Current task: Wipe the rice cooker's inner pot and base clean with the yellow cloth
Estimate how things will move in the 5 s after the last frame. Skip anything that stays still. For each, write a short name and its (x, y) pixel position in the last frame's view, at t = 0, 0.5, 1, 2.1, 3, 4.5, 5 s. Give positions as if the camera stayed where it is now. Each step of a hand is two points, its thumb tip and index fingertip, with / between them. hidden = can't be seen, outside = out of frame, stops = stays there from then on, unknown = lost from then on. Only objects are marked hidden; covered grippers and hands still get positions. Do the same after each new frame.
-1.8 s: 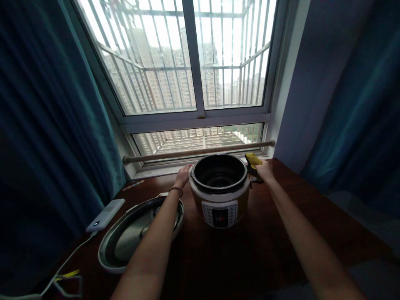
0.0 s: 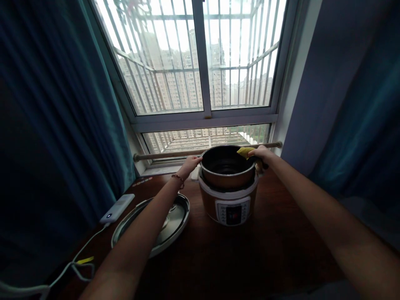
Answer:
yellow cloth: (248, 153) (259, 124) hidden (275, 243) (262, 217) outside outside
black inner pot: (227, 166) (227, 147) (260, 264) (246, 287) (241, 253) (241, 248) (241, 248)
right hand: (247, 155)/(250, 153) (258, 125)/(256, 125) unknown

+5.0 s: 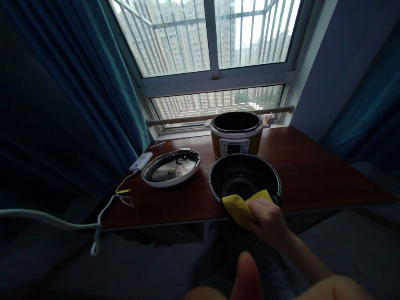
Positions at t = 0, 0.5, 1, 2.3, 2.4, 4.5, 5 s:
yellow cloth: (244, 208) (244, 204) (247, 205) (241, 163) (246, 163) hidden hidden
right hand: (243, 216)/(246, 213) (242, 214)/(246, 214) (247, 212)/(248, 214) (242, 165)/(245, 167) (247, 166)/(252, 168) unknown

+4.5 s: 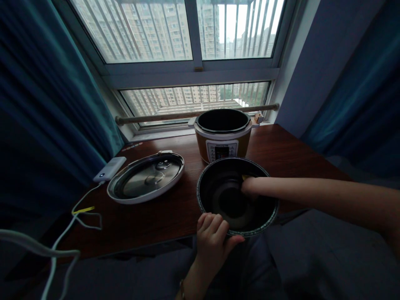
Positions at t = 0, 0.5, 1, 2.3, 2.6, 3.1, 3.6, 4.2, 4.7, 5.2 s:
yellow cloth: hidden hidden (245, 185) (212, 228) (220, 217) (211, 217) (206, 184) (229, 165) (214, 167) (203, 175)
left hand: (243, 240)/(228, 233) (244, 241)/(229, 231) (244, 239)/(229, 233) (212, 259)/(201, 234) (247, 252)/(240, 220) (252, 242)/(238, 238) (208, 191)/(211, 187) (222, 172)/(232, 172) (222, 182)/(226, 182) (219, 215)/(219, 213)

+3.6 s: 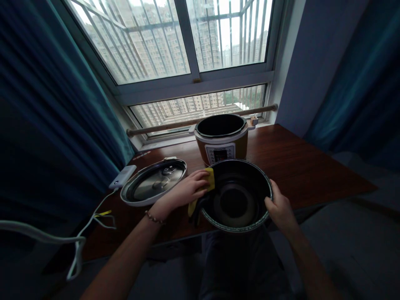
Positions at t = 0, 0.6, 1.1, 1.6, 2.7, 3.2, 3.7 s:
yellow cloth: (205, 185) (227, 166) (214, 170) (203, 177) hidden (231, 188) (240, 221)
left hand: (206, 191)/(210, 188) (221, 173)/(230, 173) (222, 183)/(226, 184) (220, 215)/(220, 213) unknown

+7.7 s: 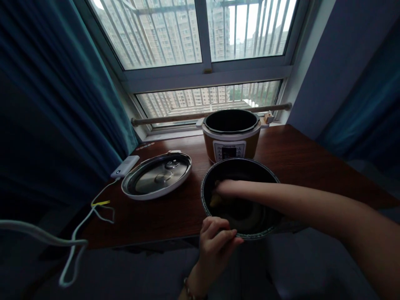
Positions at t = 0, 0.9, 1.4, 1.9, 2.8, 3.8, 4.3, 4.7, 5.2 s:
yellow cloth: (216, 198) hidden hidden (236, 188) (253, 188) (240, 223) (243, 216) (260, 176) (239, 170)

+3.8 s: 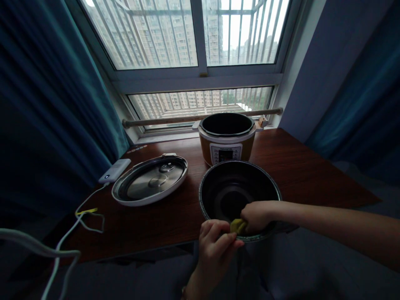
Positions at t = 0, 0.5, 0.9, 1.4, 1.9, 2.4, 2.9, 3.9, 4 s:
yellow cloth: (238, 226) (242, 219) (257, 179) (236, 173) (270, 197) (233, 226) (204, 217) (206, 191) (206, 183)
left hand: (239, 239)/(236, 238) (238, 240)/(235, 239) (239, 239)/(236, 240) (239, 240)/(236, 241) (241, 241)/(237, 239) (227, 255)/(212, 226) (208, 249)/(211, 236) (211, 210)/(211, 209) (210, 199)/(210, 198)
right hand: (244, 235)/(246, 229) (256, 229)/(249, 227) (268, 181)/(258, 180) (245, 169)/(234, 169) (273, 203)/(270, 202) (234, 235)/(231, 224) (215, 244)/(205, 224) (276, 199)/(274, 183) (276, 199)/(274, 183)

